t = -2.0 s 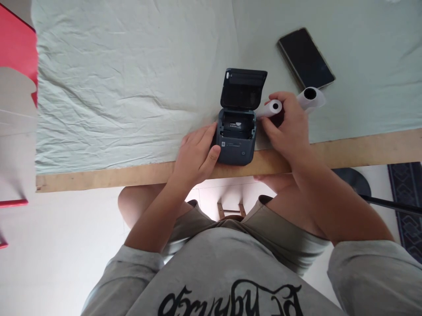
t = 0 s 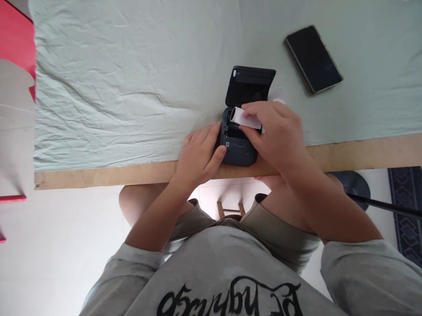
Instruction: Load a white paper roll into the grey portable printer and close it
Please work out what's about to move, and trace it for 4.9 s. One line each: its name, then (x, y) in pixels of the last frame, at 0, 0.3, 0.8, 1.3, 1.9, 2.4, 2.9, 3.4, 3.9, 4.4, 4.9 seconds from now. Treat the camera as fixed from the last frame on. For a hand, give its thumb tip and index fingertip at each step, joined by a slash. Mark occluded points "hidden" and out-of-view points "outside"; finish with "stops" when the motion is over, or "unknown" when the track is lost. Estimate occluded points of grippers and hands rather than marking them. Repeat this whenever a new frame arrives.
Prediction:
thin white paper roll with wide core: (246, 118) (240, 120) (239, 132) (240, 134) (241, 135) (241, 145) stops
left hand: (228, 146)/(223, 123) (228, 146)/(223, 122) (230, 137)/(224, 124) (234, 141)/(224, 121) (236, 143)/(223, 122) (237, 143)/(223, 116) (242, 158)/(234, 120) (241, 158)/(233, 121) (244, 165)/(232, 119) (241, 169)/(229, 118) (239, 170)/(222, 123)
right hand: (244, 125)/(238, 121) (246, 123)/(241, 129) (243, 143)/(240, 151) (266, 115)/(267, 100) (272, 110)/(278, 94) (243, 131)/(270, 149) (245, 134)/(267, 150) (245, 136)/(266, 151) (243, 133)/(263, 153) (254, 119)/(263, 150) (255, 119)/(263, 150)

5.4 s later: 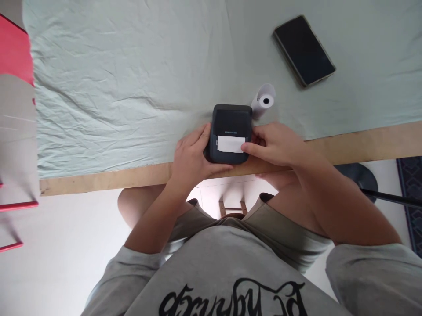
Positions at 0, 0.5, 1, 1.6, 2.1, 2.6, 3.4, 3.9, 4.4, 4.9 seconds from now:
thin white paper roll with wide core: (231, 144) (231, 144) (231, 144) (231, 144) (231, 144) (230, 129) (343, 62) (309, 94) (298, 94) (302, 91)
left hand: (233, 168)/(215, 123) (233, 166)/(215, 123) (222, 146)/(214, 125) (220, 148)/(212, 124) stops
right hand: (234, 147)/(255, 149) (240, 136)/(255, 151) (244, 131)/(267, 147) (245, 122)/(247, 122) (246, 112)/(245, 113) (237, 120)/(232, 122) (330, 61)/(291, 73) (286, 96)/(303, 97) (291, 101)/(298, 84) (259, 116)/(259, 95)

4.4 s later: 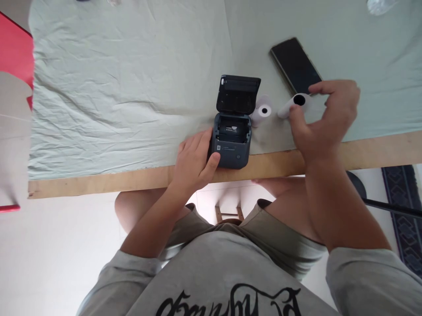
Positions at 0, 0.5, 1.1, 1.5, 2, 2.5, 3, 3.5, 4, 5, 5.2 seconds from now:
thick white paper roll with narrow core: (262, 112) (261, 114) (261, 121) (262, 120) (266, 113) (243, 111) (236, 119) (231, 127) (227, 137) (231, 142) (231, 152)
right hand: (287, 112)/(294, 97) (258, 124)/(258, 105) (257, 132)/(255, 119) (255, 130)/(256, 110) (262, 121)/(268, 95) (244, 126)/(235, 104) (239, 126)/(235, 121) (240, 126)/(239, 130) (232, 148)/(234, 157) (264, 111)/(270, 91) (261, 112)/(260, 101)

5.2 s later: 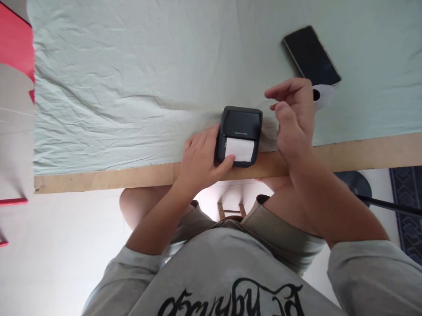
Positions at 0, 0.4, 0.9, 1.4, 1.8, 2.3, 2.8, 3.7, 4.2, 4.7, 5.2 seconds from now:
thick white paper roll with narrow core: (239, 149) (240, 148) (240, 148) (240, 147) (240, 147) (240, 147) (240, 147) (240, 147) (240, 147) (239, 134) (249, 123)
left hand: (231, 154)/(220, 127) (231, 153)/(221, 128) (231, 155)/(222, 128) (238, 164)/(229, 125) (238, 165)/(229, 125) (240, 168)/(219, 126) (241, 169)/(224, 123) (236, 165)/(221, 124) (236, 167)/(218, 124) stops
right hand: (274, 107)/(273, 95) (242, 130)/(241, 112) (241, 133)/(237, 113) (241, 132)/(236, 113) (240, 132)/(236, 112) (252, 137)/(247, 112) (249, 172)/(246, 111) (249, 141)/(251, 103) (261, 94)/(277, 97) (238, 133)/(237, 124) (250, 128)/(250, 115)

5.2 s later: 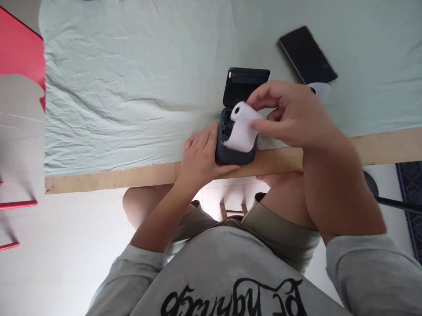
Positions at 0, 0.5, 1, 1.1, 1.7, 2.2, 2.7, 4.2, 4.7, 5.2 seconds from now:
thin white paper roll with wide core: (318, 91) (318, 91) (318, 91) (318, 91) (305, 96) (320, 79) (240, 115) (241, 132) (240, 142) (240, 143)
thick white paper roll with narrow core: (245, 121) (293, 110) (273, 116) (272, 115) (271, 99) stops
left hand: (238, 166)/(216, 124) (237, 164)/(217, 124) (237, 164)/(217, 123) (237, 164)/(217, 123) (237, 164)/(217, 122) (238, 165)/(217, 123) (239, 165)/(218, 124) (235, 139)/(223, 109) (234, 138)/(221, 106) (241, 141)/(237, 114)
right hand: (247, 126)/(246, 113) (266, 113)/(278, 115) (261, 124)/(265, 113) (260, 127)/(262, 108) (292, 104)/(300, 86) (300, 96)/(316, 75) (237, 119)/(235, 114) (270, 101)/(273, 74) (267, 101)/(266, 118) (242, 129)/(266, 144)

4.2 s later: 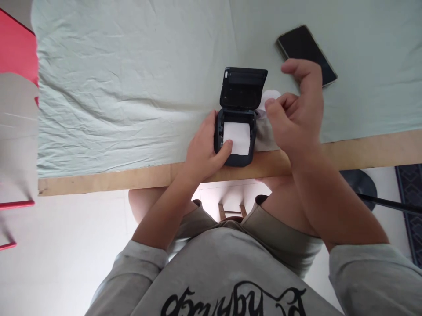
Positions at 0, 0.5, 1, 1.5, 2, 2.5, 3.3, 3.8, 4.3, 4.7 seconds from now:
thin white paper roll with wide core: (237, 135) (236, 146) (236, 146) (239, 146) (235, 144) (235, 144) (235, 144) (235, 144) (235, 144) (235, 133)
left hand: (231, 141)/(220, 110) (230, 141)/(217, 107) (238, 144)/(234, 116) (240, 143)/(231, 116) (237, 167)/(217, 124) (237, 170)/(219, 122) (236, 169)/(220, 124) (229, 151)/(218, 124) stops
right hand: (267, 103)/(271, 75) (264, 103)/(264, 120) (239, 131)/(264, 147) (239, 129)/(262, 151) (245, 120)/(259, 149) (245, 129)/(258, 152) (241, 142)/(259, 150) (245, 139)/(269, 143) (259, 102)/(274, 104) (237, 129)/(237, 124)

